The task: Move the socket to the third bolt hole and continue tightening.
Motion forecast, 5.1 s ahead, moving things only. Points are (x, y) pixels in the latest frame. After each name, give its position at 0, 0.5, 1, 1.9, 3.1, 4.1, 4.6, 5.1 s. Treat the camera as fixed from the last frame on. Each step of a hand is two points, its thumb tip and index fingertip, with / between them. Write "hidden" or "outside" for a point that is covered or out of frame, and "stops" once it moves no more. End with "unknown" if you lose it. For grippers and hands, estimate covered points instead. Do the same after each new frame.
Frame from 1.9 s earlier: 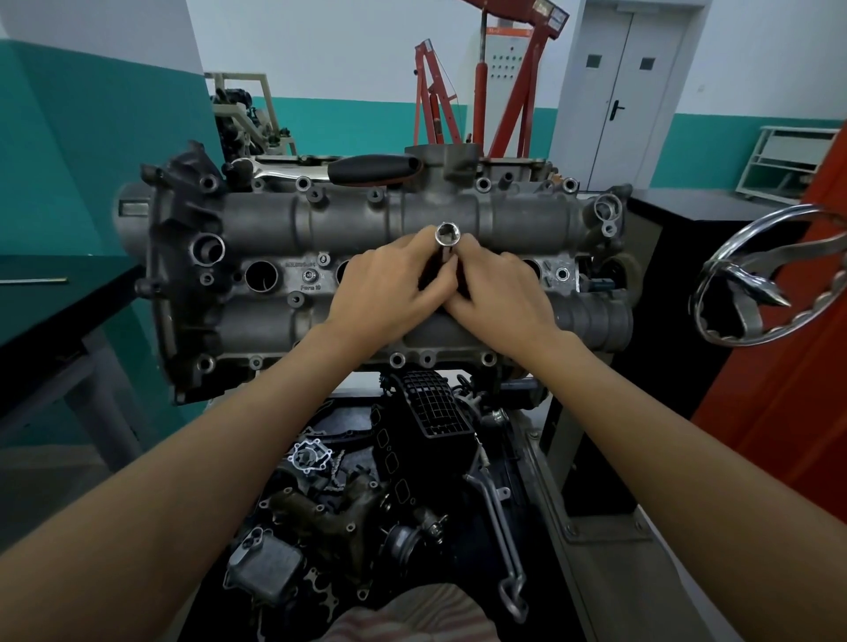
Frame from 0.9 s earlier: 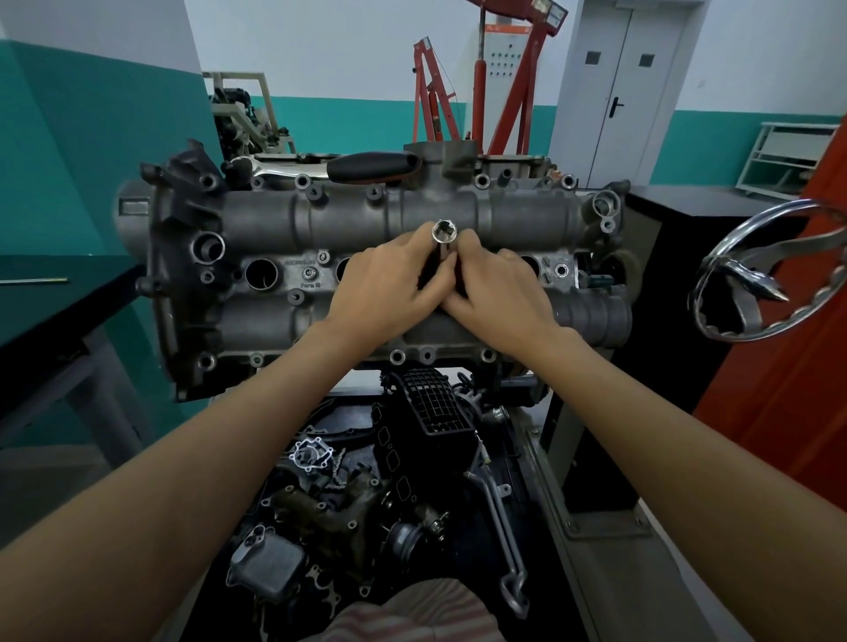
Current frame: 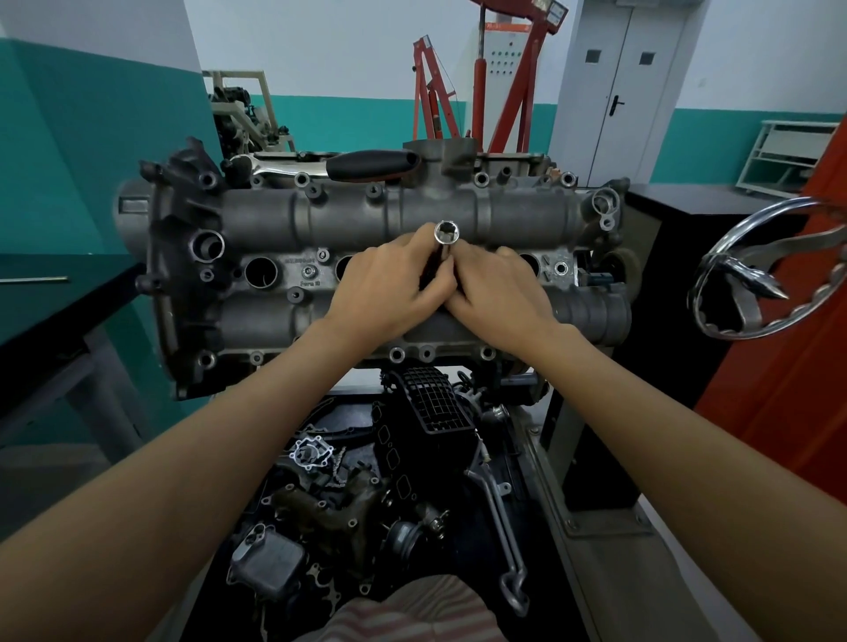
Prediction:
chrome socket with extension bar: (446, 238) (446, 237) (448, 235) (448, 234) (440, 244) (430, 253) (482, 317) (461, 283)
left hand: (452, 255)/(431, 257) (453, 250)/(430, 252) (455, 253)/(433, 251) (456, 252)/(428, 254) (462, 253)/(430, 271) (465, 223)/(410, 279) (486, 275)/(450, 294) (458, 254)/(416, 298)
right hand: (434, 266)/(448, 260) (433, 266)/(449, 256) (430, 265)/(449, 254) (434, 265)/(450, 260) (462, 256)/(455, 255) (415, 255)/(387, 258) (456, 250)/(448, 250) (441, 275)/(428, 275)

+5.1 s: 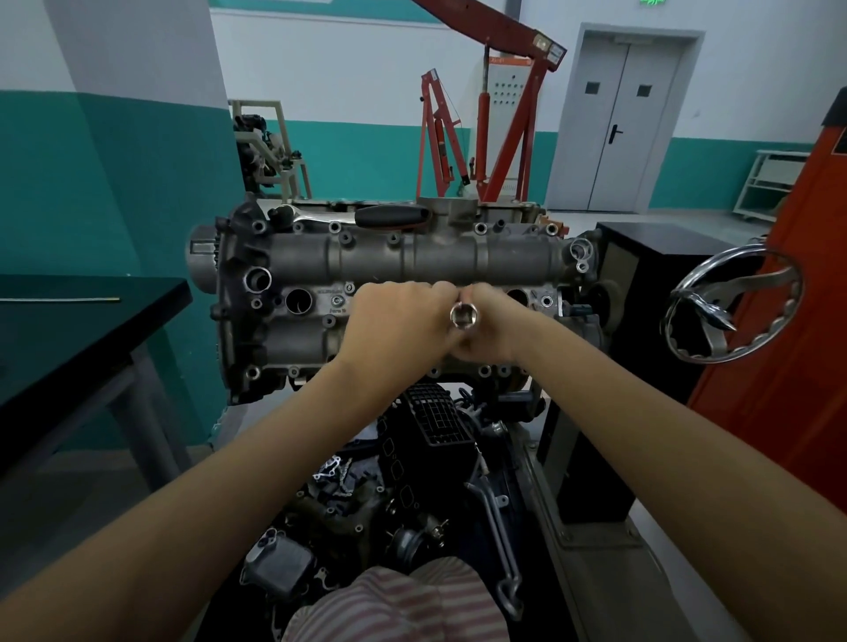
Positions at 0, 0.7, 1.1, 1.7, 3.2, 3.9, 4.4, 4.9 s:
chrome socket with extension bar: (463, 315) (457, 294) (467, 278) hidden hidden hidden (472, 330) (460, 349)
left hand: (461, 294)/(428, 328) (474, 297)/(444, 291) (487, 266)/(433, 297) (495, 263)/(436, 282) (460, 294)/(457, 276) (472, 258)/(433, 300) (505, 331)/(506, 378) (505, 375)/(517, 402)
right hand: (447, 306)/(436, 307) (442, 301)/(462, 314) (457, 289)/(462, 300) (449, 300)/(471, 321) (442, 304)/(463, 322) (468, 291)/(444, 307) (440, 294)/(436, 299) (420, 283)/(420, 287)

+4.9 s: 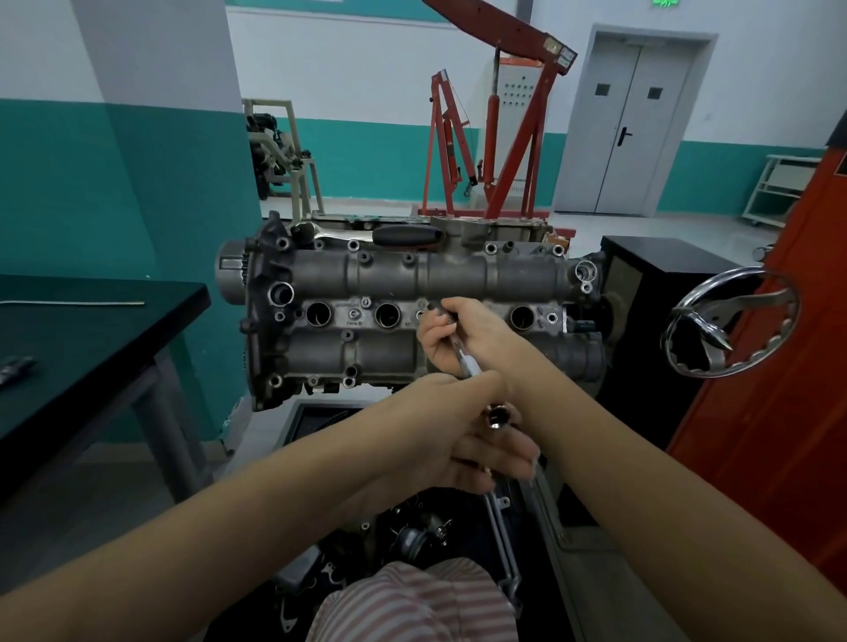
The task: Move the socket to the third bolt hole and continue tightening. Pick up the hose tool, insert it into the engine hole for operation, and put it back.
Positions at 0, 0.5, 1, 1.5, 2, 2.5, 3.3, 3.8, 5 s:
chrome socket with extension bar: (471, 368) (418, 314) (389, 187) (370, 214) (361, 212) (336, 206) hidden hidden hidden
flexible metal hose pickup tool: (60, 303) (60, 303) (60, 303) (60, 303) (60, 303) (60, 303) outside outside outside
left hand: (514, 398)/(524, 423) (394, 335)/(392, 357) (343, 197)/(357, 187) (347, 213)/(358, 213) (347, 217)/(348, 208) (317, 193)/(331, 201) outside outside (225, 109)/(173, 40)
right hand: (434, 301)/(434, 307) (433, 279)/(419, 293) (409, 187)/(431, 179) (397, 203)/(398, 214) (379, 209)/(396, 214) (356, 202)/(367, 201) (8, 395)/(21, 394) outside (318, 55)/(359, 114)

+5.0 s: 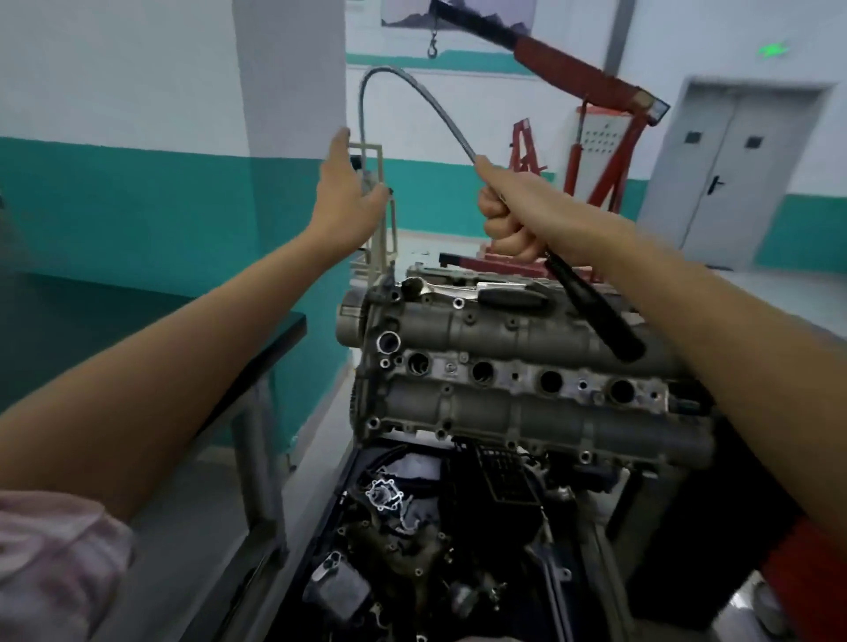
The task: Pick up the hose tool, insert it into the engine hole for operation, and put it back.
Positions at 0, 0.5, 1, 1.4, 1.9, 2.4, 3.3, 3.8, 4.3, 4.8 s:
ratchet wrench with black handle: (479, 295) (479, 295) (479, 295) (479, 295) (479, 295) (415, 360) (428, 344) (435, 336) (504, 255) (536, 277)
flexible metal hose pickup tool: (437, 106) (608, 115) (704, 121) (692, 142) (673, 147) (657, 150) (674, 172) (624, 241) (625, 256) (634, 264)
left hand: (376, 186)/(344, 131) (460, 168)/(463, 200) (528, 181)/(518, 214) (522, 192)/(513, 221) (502, 204)/(482, 230) (444, 250)/(443, 268) (414, 309)/(434, 265) (472, 273)/(474, 233) (514, 262)/(539, 238) (532, 272)/(565, 259)
right hand: (473, 153)/(503, 203) (613, 210)/(633, 268) (705, 203)/(725, 257) (684, 224)/(697, 277) (661, 228)/(673, 279) (650, 217)/(613, 282) (685, 259)/(670, 308) (617, 260)/(601, 276) (597, 248)/(574, 271) (605, 261)/(582, 283)

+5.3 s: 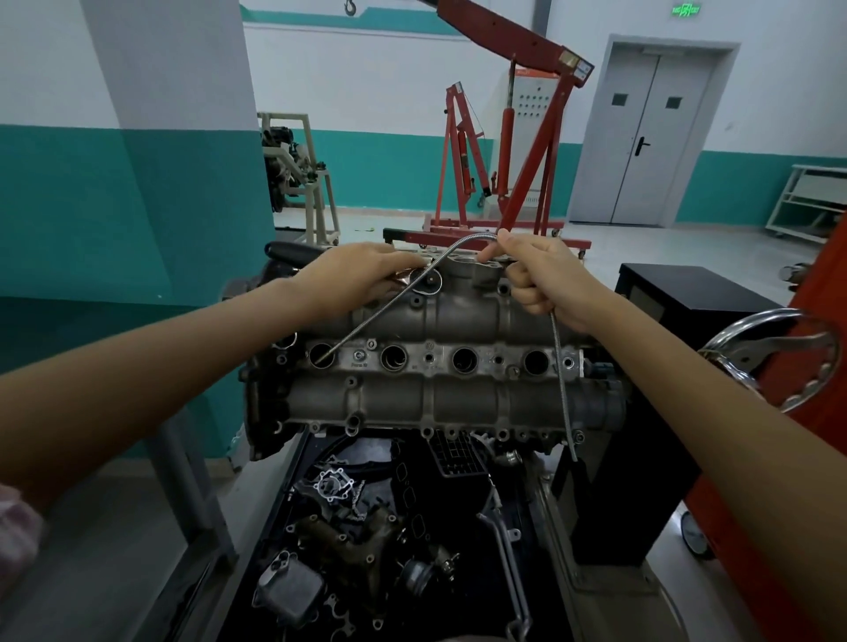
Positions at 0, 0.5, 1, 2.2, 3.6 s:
ratchet wrench with black handle: (357, 267) (360, 267) (351, 270) (340, 272) (340, 272)
flexible metal hose pickup tool: (496, 238) (492, 235) (497, 246) (583, 238) (549, 335)
left hand: (401, 281)/(424, 258) (326, 256)/(363, 243) (337, 278)/(349, 254) (477, 323)/(457, 353) (477, 344)/(469, 345)
right hand: (500, 231)/(480, 261) (496, 229)/(476, 259) (501, 241)/(482, 263) (601, 202)/(623, 287) (509, 322)/(552, 373)

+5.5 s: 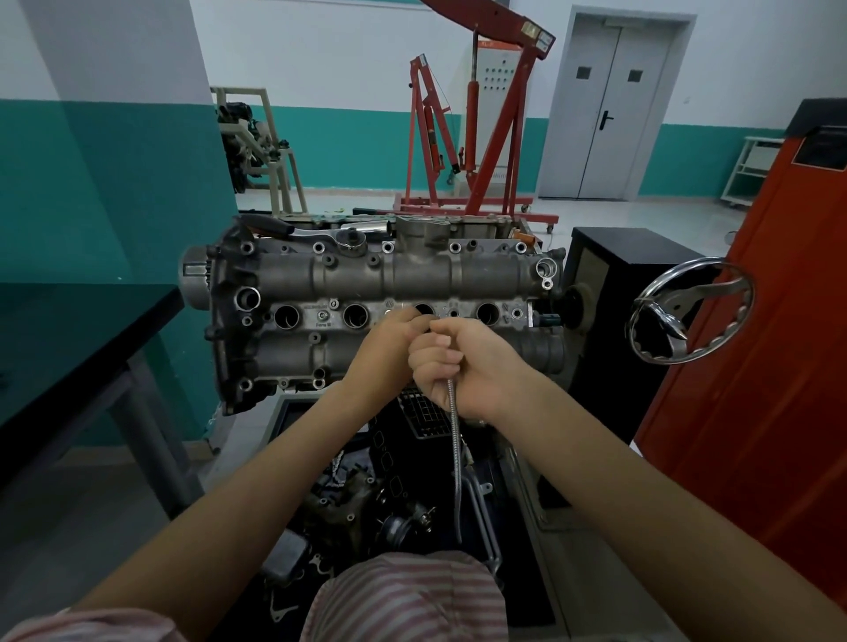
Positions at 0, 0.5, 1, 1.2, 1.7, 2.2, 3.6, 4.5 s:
flexible metal hose pickup tool: hidden (482, 443) (513, 450) (519, 456) (583, 445) (591, 397) outside outside
spark plug: hidden hidden (419, 313) (418, 309) (411, 299) (345, 281) outside outside

